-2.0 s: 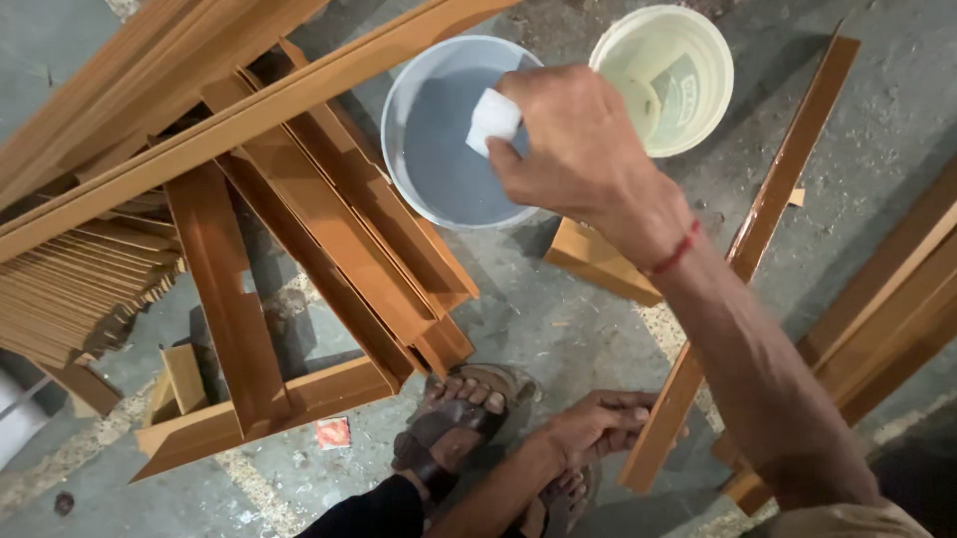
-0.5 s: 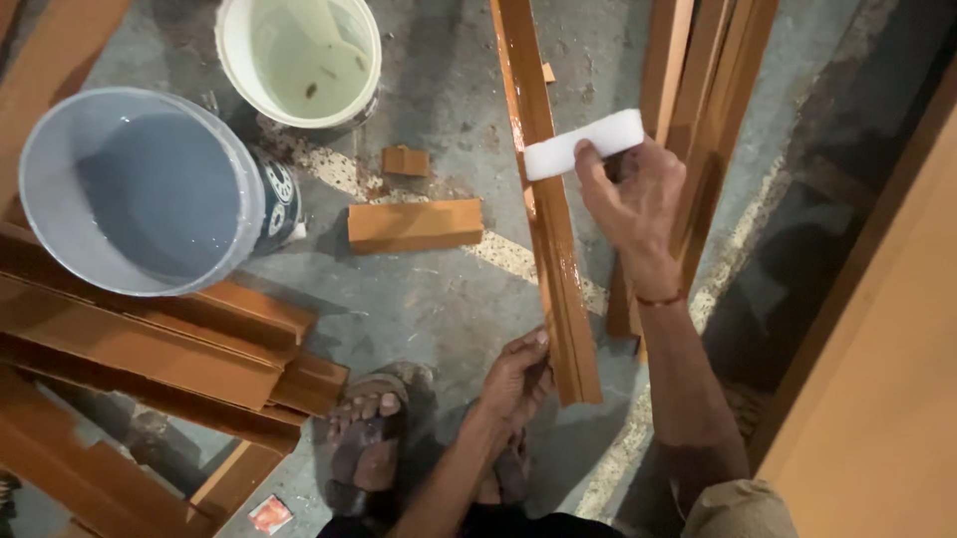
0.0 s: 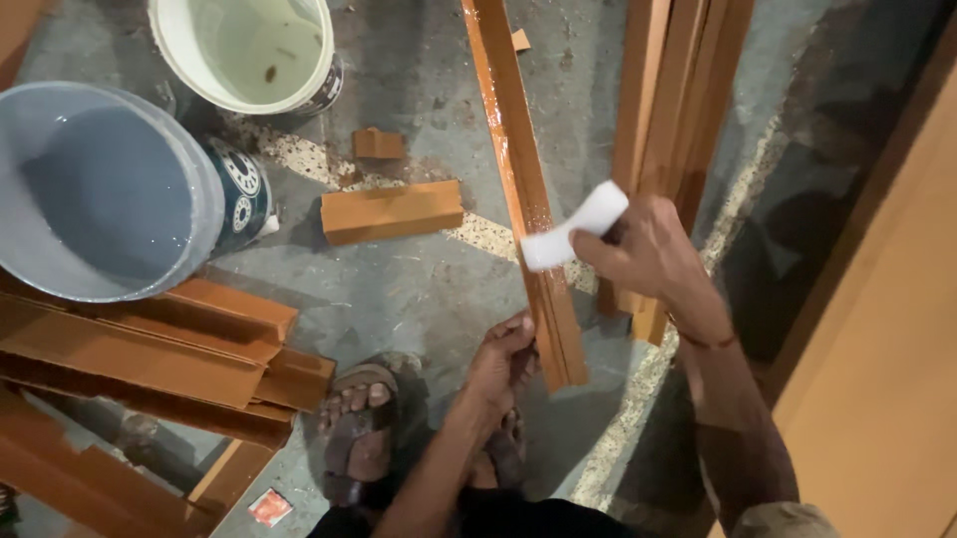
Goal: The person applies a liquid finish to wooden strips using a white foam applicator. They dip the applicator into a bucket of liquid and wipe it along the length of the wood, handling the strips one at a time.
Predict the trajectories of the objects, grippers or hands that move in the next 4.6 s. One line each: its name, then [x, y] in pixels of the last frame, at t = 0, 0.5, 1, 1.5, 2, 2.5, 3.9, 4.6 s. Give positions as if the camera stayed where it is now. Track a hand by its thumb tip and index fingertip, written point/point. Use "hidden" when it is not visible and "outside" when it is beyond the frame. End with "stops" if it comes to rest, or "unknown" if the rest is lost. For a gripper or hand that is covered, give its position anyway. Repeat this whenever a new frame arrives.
white foam applicator: [577, 229] [550, 84] [564, 187] [554, 100] [600, 179] [581, 213] [581, 237] [588, 271]
right hand: [580, 237]/[588, 226] [549, 91]/[562, 96] [573, 195]/[575, 185] [557, 114]/[561, 108] [600, 189]/[594, 192] [580, 215]/[588, 206] [581, 249]/[582, 242] [585, 285]/[585, 275]

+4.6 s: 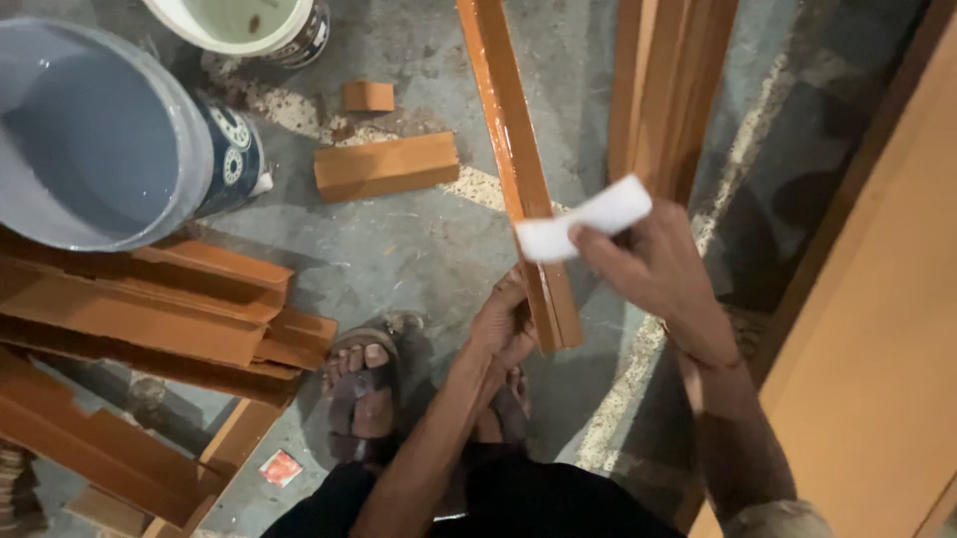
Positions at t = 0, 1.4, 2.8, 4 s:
white foam applicator: [585, 220] outside [590, 222] [660, 295]
long glossy brown angled strip: [510, 131] [454, 48] [528, 103] [535, 121]
left hand: [526, 270]/[545, 260] [507, 266]/[529, 254] [547, 260]/[559, 247] [537, 256]/[551, 247]
right hand: [581, 233]/[582, 224] outside [581, 236]/[601, 223] [635, 307]/[642, 291]

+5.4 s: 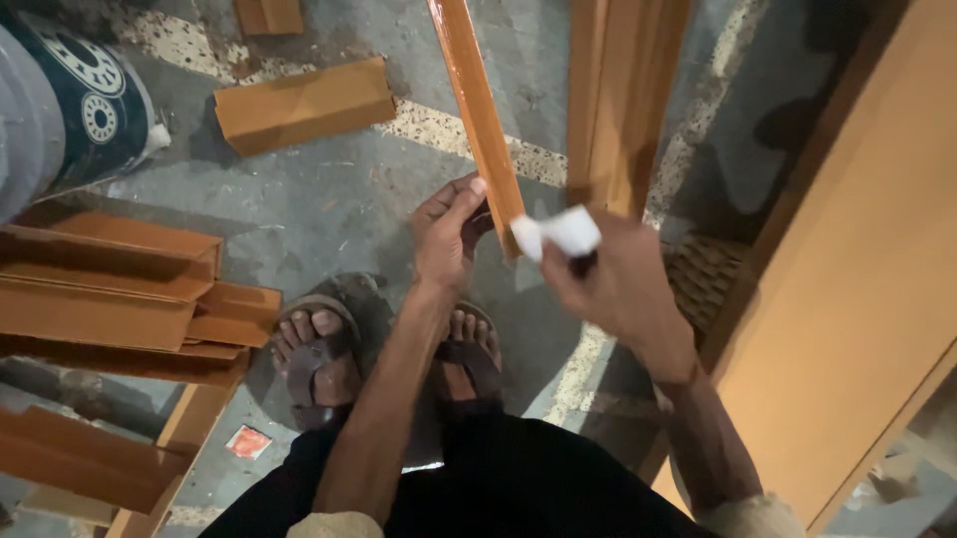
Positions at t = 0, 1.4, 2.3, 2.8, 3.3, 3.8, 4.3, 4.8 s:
white foam applicator: [556, 233] [565, 143] [495, 71] [533, 74] [549, 235] [536, 196] [539, 184] [562, 187]
long glossy brown angled strip: [462, 60] [449, 68] [437, 61] [441, 65] [449, 72] [449, 83] [447, 81] [456, 80]
left hand: [474, 187]/[488, 177] [466, 195]/[484, 182] [454, 198]/[480, 193] [452, 202]/[476, 198] [456, 198]/[482, 194] [454, 195]/[487, 190] [456, 196]/[485, 191] [459, 198]/[492, 195]
right hand: [545, 246]/[560, 234] [558, 147]/[554, 146] [498, 97]/[491, 93] [527, 86]/[525, 82] [547, 253]/[545, 241] [523, 210]/[524, 192] [527, 198]/[525, 181] [551, 208]/[550, 194]

